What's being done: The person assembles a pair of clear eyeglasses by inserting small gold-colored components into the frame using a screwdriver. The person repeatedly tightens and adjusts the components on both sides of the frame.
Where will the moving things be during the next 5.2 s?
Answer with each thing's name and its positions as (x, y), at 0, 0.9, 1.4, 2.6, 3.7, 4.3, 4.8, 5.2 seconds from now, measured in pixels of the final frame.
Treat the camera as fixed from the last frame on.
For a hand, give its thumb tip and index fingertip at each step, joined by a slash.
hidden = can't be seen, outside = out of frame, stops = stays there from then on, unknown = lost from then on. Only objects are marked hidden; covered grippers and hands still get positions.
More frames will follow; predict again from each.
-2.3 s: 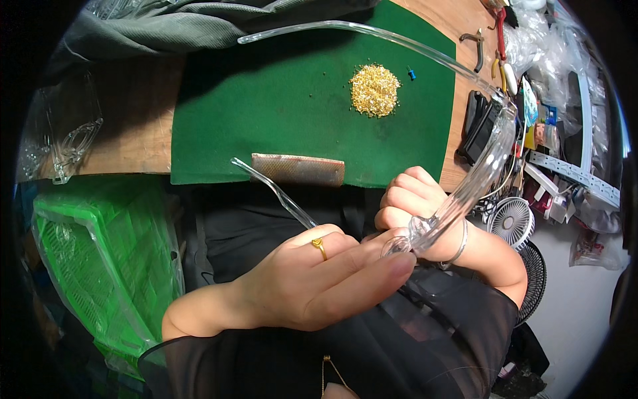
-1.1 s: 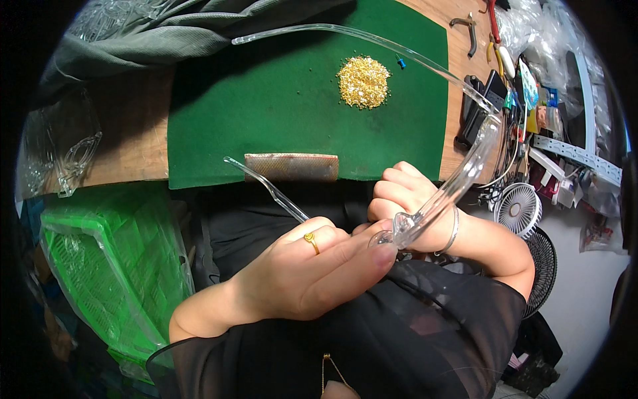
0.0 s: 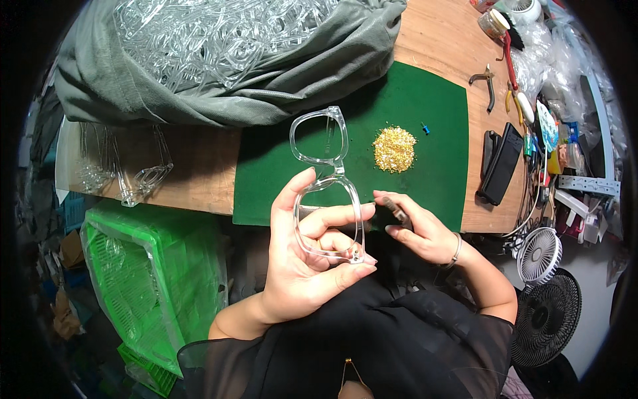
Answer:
clear eyeglass frame: (334, 172) (347, 185) (375, 213) (419, 256) (331, 231) (365, 258) (376, 265) (376, 263)
rusty pliers with padded jaws: (397, 211) (390, 205) (404, 215) hidden (404, 183) (438, 210) (439, 248) (437, 247)
left hand: (363, 266)/(305, 167) (377, 275)/(319, 186) (369, 273)/(356, 222) (372, 281)/(394, 262) (307, 311)/(311, 212) (370, 274)/(372, 233) (380, 293)/(389, 246) (383, 289)/(387, 239)
right hand: (390, 230)/(381, 197) (398, 211)/(388, 178) (407, 216)/(398, 185) (398, 249)/(394, 236) (404, 191)/(404, 180) (401, 219)/(407, 211) (389, 254)/(398, 243) (389, 254)/(399, 240)

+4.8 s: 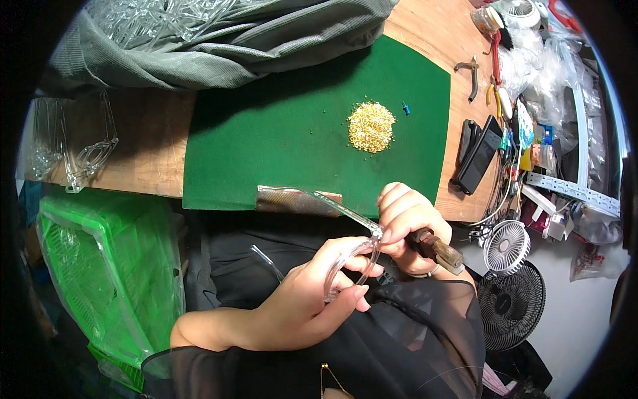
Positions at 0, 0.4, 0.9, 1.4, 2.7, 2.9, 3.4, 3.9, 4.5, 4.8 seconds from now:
clear eyeglass frame: (354, 261) (355, 259) (354, 263) (352, 266) (341, 273) (342, 273) (340, 277) (340, 274) (316, 281) (303, 276)
rusty pliers with padded jaws: (429, 244) (426, 243) (428, 253) (429, 252) (379, 260) (378, 260) (378, 254) (377, 254) (356, 207) (359, 205)
left hand: (359, 291)/(367, 238) (362, 287)/(367, 231) (356, 294)/(368, 243) (356, 295)/(366, 245) (336, 292)/(351, 268) (333, 292)/(350, 267) (338, 287)/(351, 267) (336, 281)/(349, 264) (329, 292)/(338, 226) (318, 310)/(326, 242)
right hand: (370, 249)/(382, 237) (370, 248)/(382, 233) (376, 252)/(380, 243) (371, 258)/(382, 245) (374, 253)/(384, 242) (377, 253)/(384, 245) (379, 255)/(376, 232) (379, 252)/(384, 237) (363, 211)/(353, 177) (368, 205)/(360, 173)

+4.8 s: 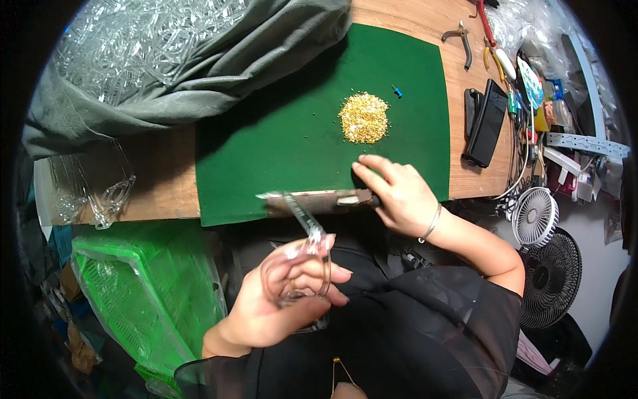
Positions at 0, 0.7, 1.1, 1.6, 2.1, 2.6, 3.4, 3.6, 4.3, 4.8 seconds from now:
clear eyeglass frame: (307, 274) (306, 259) (322, 264) (344, 264) (345, 264) (344, 263) (332, 273) (335, 271) (341, 280) (341, 284)
rusty pliers with padded jaws: (367, 198) (372, 145) (405, 190) (414, 255) (415, 253) (416, 246) (382, 246) (379, 247) (380, 259) (379, 264)
left hand: (324, 306)/(325, 240) (280, 267)/(317, 223) (321, 264)/(334, 232) (359, 280)/(358, 250) (364, 278)/(358, 252) (361, 280)/(360, 252) (349, 284)/(353, 266) (351, 284)/(355, 269) (344, 283)/(355, 266) (343, 286)/(359, 271)
right hand: (377, 196)/(361, 167) (367, 158)/(376, 147) (368, 204)/(372, 191) (362, 262)/(362, 249) (361, 261)/(364, 245) (362, 263)/(364, 245) (382, 248)/(373, 229) (381, 250)/(374, 231) (379, 261)/(380, 243) (386, 251)/(385, 244)

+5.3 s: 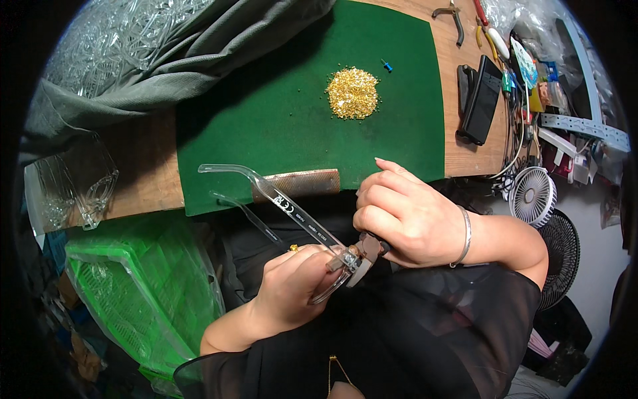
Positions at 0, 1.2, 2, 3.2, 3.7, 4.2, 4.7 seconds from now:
clear eyeglass frame: (335, 269) (304, 287) (303, 282) (305, 259) (303, 260) (300, 264) (293, 269)
rusty pliers with padded jaws: (370, 246) (372, 163) (368, 167) (375, 206) (342, 232) (340, 238) (361, 174)
left hand: (334, 267)/(344, 254) (310, 277)/(331, 232) (305, 248)/(330, 213) (330, 259)/(326, 237) (310, 256)/(316, 243) (302, 261)/(316, 249) (316, 281)/(330, 254)
right hand: (375, 243)/(367, 224) (365, 185)/(354, 152) (355, 177)/(352, 159) (365, 201)/(363, 185) (351, 217)/(342, 201) (335, 226)/(349, 214) (367, 183)/(361, 164)

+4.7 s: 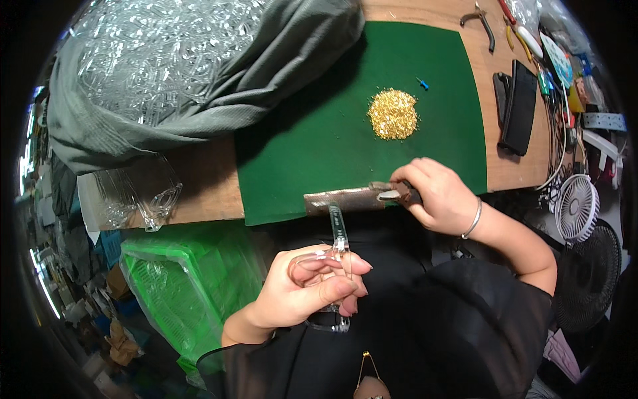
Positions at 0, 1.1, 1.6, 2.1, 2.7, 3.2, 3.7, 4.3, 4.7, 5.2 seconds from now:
clear eyeglass frame: (331, 274) (294, 255) (342, 234) (352, 241) (356, 247) (359, 249) (357, 254) stops
rusty pliers with padded jaws: (402, 192) (406, 143) (437, 180) (441, 253) (441, 238) (450, 238) (432, 262) (439, 258) (434, 262) (441, 260)
left hand: (349, 286)/(363, 264) (287, 286)/(285, 207) (378, 249)/(357, 190) (385, 260)/(372, 202) (388, 267)/(379, 209) (387, 273)/(383, 215) (390, 276)/(384, 220) stops
right hand: (408, 200)/(401, 182) (406, 154)/(408, 143) (405, 195)/(404, 183) (387, 254)/(385, 239) (390, 258)/(389, 243) (397, 257)/(396, 244) (391, 269)/(388, 258) stops

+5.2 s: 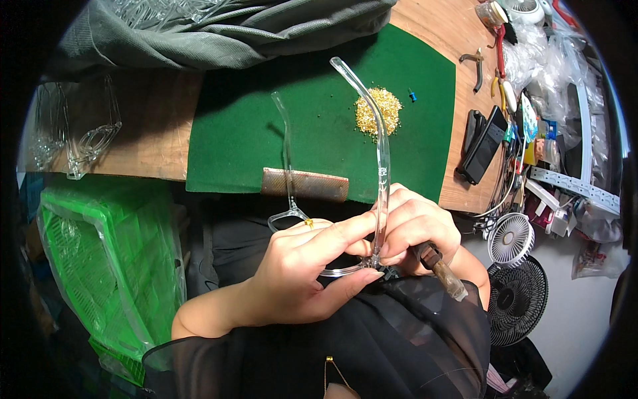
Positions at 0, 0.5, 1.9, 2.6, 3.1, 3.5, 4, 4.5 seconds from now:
clear eyeglass frame: (339, 244) (337, 242) (338, 251) (321, 246) (316, 238) (313, 238) (309, 241) (323, 235)
rusty pliers with padded jaws: (431, 257) (425, 263) (386, 249) (391, 257) (384, 259) (377, 268) (374, 264) (379, 231)
left hand: (369, 274)/(382, 212) (368, 272)/(382, 212) (358, 281)/(380, 222) (353, 286)/(368, 249) (348, 276)/(383, 248) (345, 272)/(385, 248) (341, 274)/(372, 251) (346, 278)/(356, 217)
right hand: (373, 261)/(383, 250) (374, 262)/(383, 248) (379, 253)/(378, 236) (385, 251)/(395, 239) (384, 242)/(383, 226) (385, 242)/(391, 233) (377, 243)/(386, 235) (379, 233)/(375, 209)

